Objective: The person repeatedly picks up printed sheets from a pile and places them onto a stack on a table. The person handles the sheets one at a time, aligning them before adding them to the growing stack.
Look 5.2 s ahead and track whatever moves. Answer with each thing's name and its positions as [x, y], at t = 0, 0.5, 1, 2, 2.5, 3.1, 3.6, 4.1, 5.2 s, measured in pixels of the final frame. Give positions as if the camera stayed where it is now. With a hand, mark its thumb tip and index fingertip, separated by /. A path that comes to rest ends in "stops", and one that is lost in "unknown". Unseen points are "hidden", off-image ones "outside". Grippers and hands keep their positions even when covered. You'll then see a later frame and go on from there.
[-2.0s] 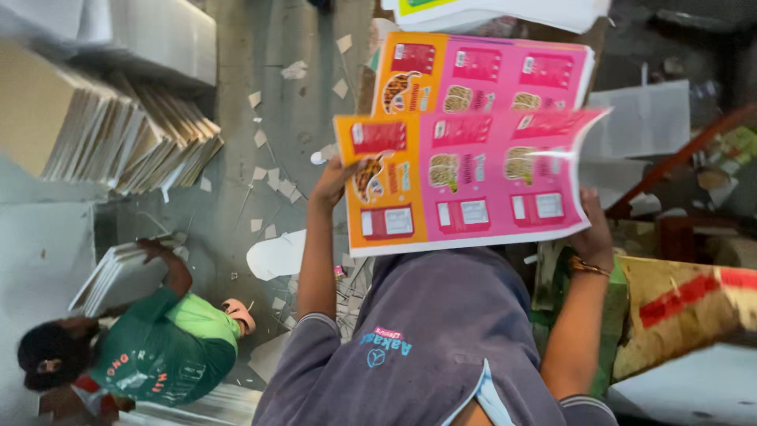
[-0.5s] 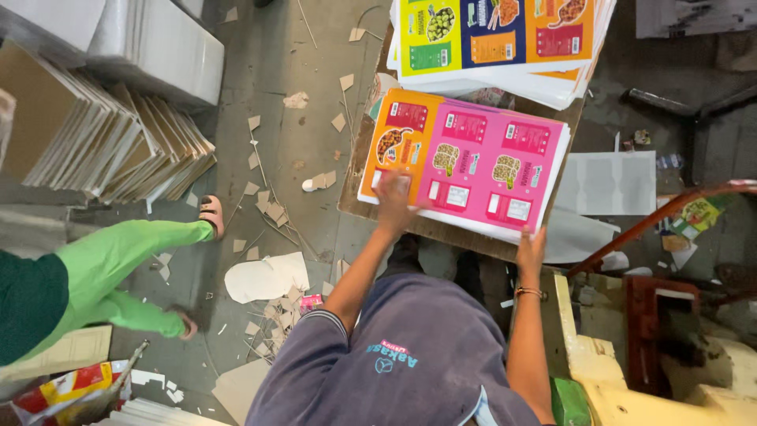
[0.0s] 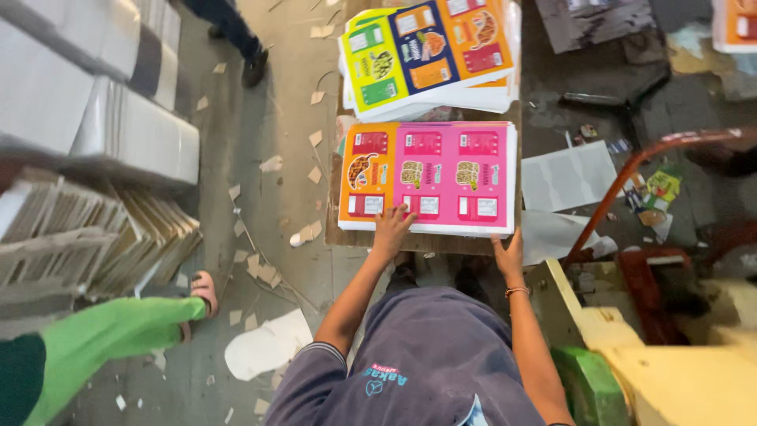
pink and orange printed sheet: hidden outside [670, 180] [576, 307] [532, 220] stops
left hand: [413, 227]/[420, 208] [480, 272]/[491, 249] [506, 222]/[511, 222] [684, 336]/[678, 336] [508, 290]/[513, 283] [421, 245]/[421, 246] [423, 258]/[421, 255] [359, 237]/[352, 197] [545, 293]/[549, 283]
right hand: [488, 220]/[522, 208] [750, 400]/outside [578, 317]/[558, 298] [661, 375]/[629, 342] [547, 302]/[532, 295] [470, 269]/[478, 268] [466, 269]/[497, 255] [495, 233]/[505, 227] unknown

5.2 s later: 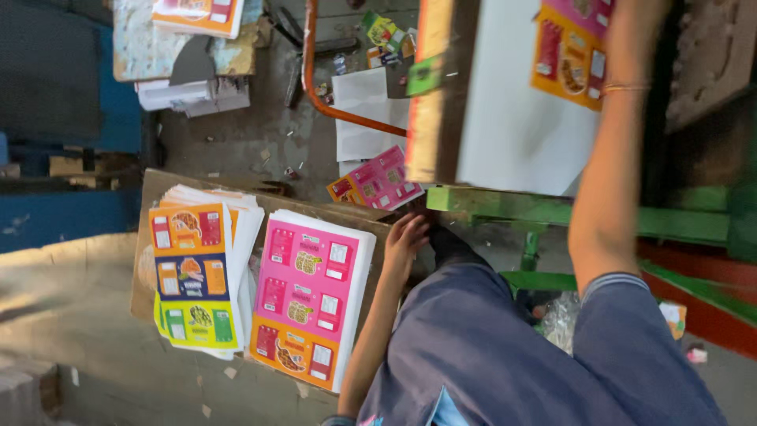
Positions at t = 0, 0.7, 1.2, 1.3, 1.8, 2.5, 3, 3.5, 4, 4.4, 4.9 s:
pink and orange printed sheet: hidden [313, 280] [294, 303] [293, 304] [299, 300] [299, 300] [299, 300] hidden hidden hidden hidden
pink and orange printed sheet: hidden [489, 43] hidden hidden hidden outside [320, 266] [299, 292] [307, 293] stops
pink and orange printed sheet: hidden hidden hidden hidden hidden hidden [494, 4] hidden hidden hidden [582, 7]
left hand: [416, 223]/[412, 209] [298, 358]/[279, 357] [282, 364]/[253, 378] [280, 364]/[250, 379] [288, 351]/[266, 376] [446, 182]/[430, 170] [279, 333]/[267, 338] [279, 359]/[256, 381] [301, 327]/[276, 349] [431, 240]/[425, 227] [462, 199]/[446, 179]

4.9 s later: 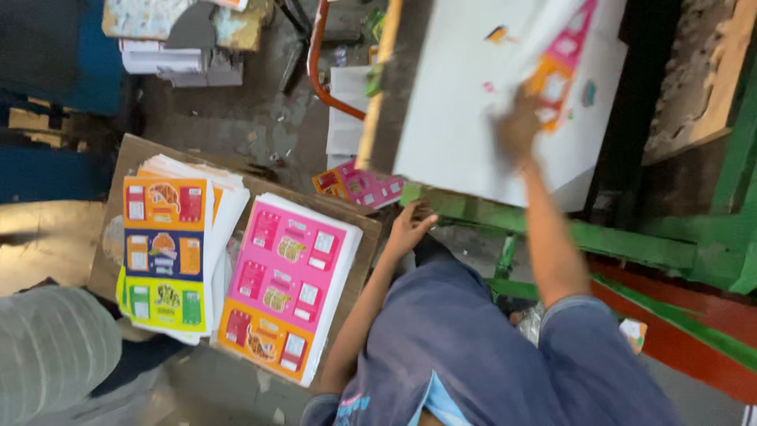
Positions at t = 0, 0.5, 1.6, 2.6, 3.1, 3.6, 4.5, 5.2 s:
pink and orange printed sheet: [558, 59] [355, 226] [278, 284] [278, 284] [278, 284] hidden hidden hidden
pink and orange printed sheet: hidden [509, 46] hidden [446, 145] [306, 273] [279, 275] [279, 285] [279, 285]
pink and orange printed sheet: hidden hidden hidden [464, 52] hidden hidden hidden [484, 104]
left hand: [439, 211]/[427, 191] [291, 297]/[285, 287] [277, 323]/[248, 340] [400, 231]/[373, 205] [267, 346]/[252, 354] [250, 336]/[226, 352] [322, 289]/[300, 295] [382, 202]/[357, 188]
right hand: [505, 89]/[525, 77] [432, 200]/[433, 194] [341, 232]/[342, 218] [410, 183]/[419, 178] [380, 210]/[388, 198] [326, 226]/[326, 217] [541, 183]/[560, 158] [467, 107]/[494, 82]

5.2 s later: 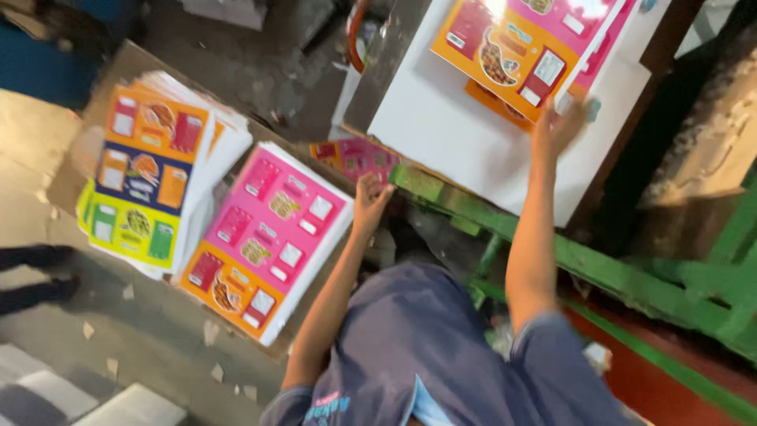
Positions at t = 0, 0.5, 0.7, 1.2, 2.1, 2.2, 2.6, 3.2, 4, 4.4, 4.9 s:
pink and orange printed sheet: [532, 106] [424, 145] [368, 192] [395, 109] hidden hidden hidden hidden hidden hidden hidden
pink and orange printed sheet: [538, 30] [538, 30] hidden hidden [495, 171] [481, 169] [477, 169] [471, 176] [297, 222] [269, 235] [271, 234]
left hand: [400, 181]/[374, 162] [385, 221]/[400, 198] [362, 220]/[396, 199] [286, 208]/[316, 187] [415, 186]/[427, 181] [417, 189]/[418, 181] [413, 199]/[415, 191] [414, 208]/[417, 202] [233, 281]/[210, 279] [229, 293]/[197, 299] [259, 310]/[228, 331]
right hand: [515, 105]/[547, 88] [426, 261]/[433, 235] [557, 269]/[571, 262] [457, 274]/[464, 264] [488, 173]/[523, 160] [461, 177]/[502, 160] [457, 170]/[499, 155] [461, 157]/[501, 142] [397, 204]/[402, 199] [340, 199]/[344, 187] [342, 197]/[347, 188]

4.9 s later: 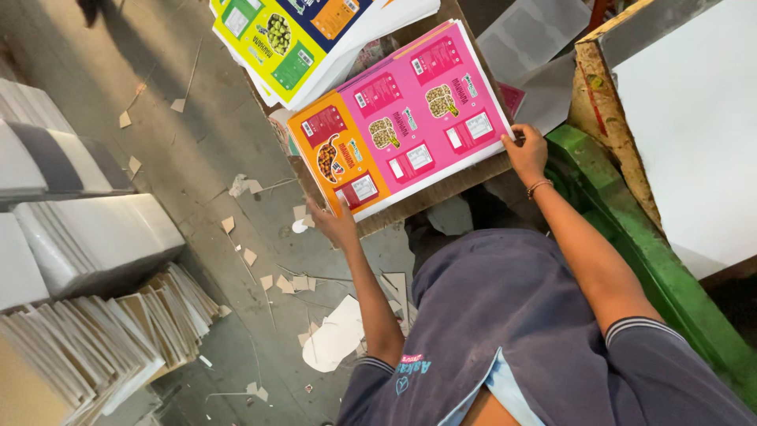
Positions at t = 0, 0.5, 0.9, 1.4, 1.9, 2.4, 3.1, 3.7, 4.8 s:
left hand: [343, 192]/[304, 194] [370, 219]/[322, 205] [353, 216]/[324, 202] [344, 210]/[330, 208] [348, 212]/[331, 208] [353, 213]/[331, 211] [355, 217]/[333, 213] [367, 196]/[357, 189] [514, 174]/[511, 155]
right hand: [496, 129]/[508, 122] [476, 147]/[496, 112] [473, 147]/[498, 112] [479, 146]/[502, 114] [478, 144]/[499, 116] [481, 150]/[500, 124] [482, 146]/[505, 124] [492, 160]/[516, 130] [540, 200]/[533, 177]

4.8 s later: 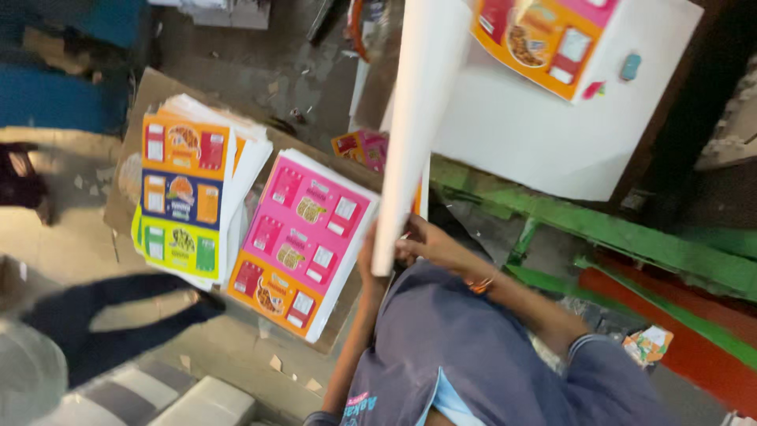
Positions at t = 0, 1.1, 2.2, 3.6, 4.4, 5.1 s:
pink and orange printed sheet: [414, 118] [285, 246] [291, 254] hidden hidden hidden
pink and orange printed sheet: [550, 30] hidden [404, 102] [294, 243] [278, 238] [278, 238]
pink and orange printed sheet: hidden hidden [558, 13] hidden [634, 57] [398, 213]
left hand: [381, 231]/[372, 217] [288, 293]/[261, 306] [386, 189]/[379, 181] [328, 321]/[283, 317] [463, 203]/[447, 172] [328, 289]/[315, 287]
right hand: [403, 243]/[396, 223] [374, 191]/[380, 168] [460, 164]/[446, 169] [374, 214]/[358, 182] [620, 62]/[648, 51] [351, 281]/[343, 269]

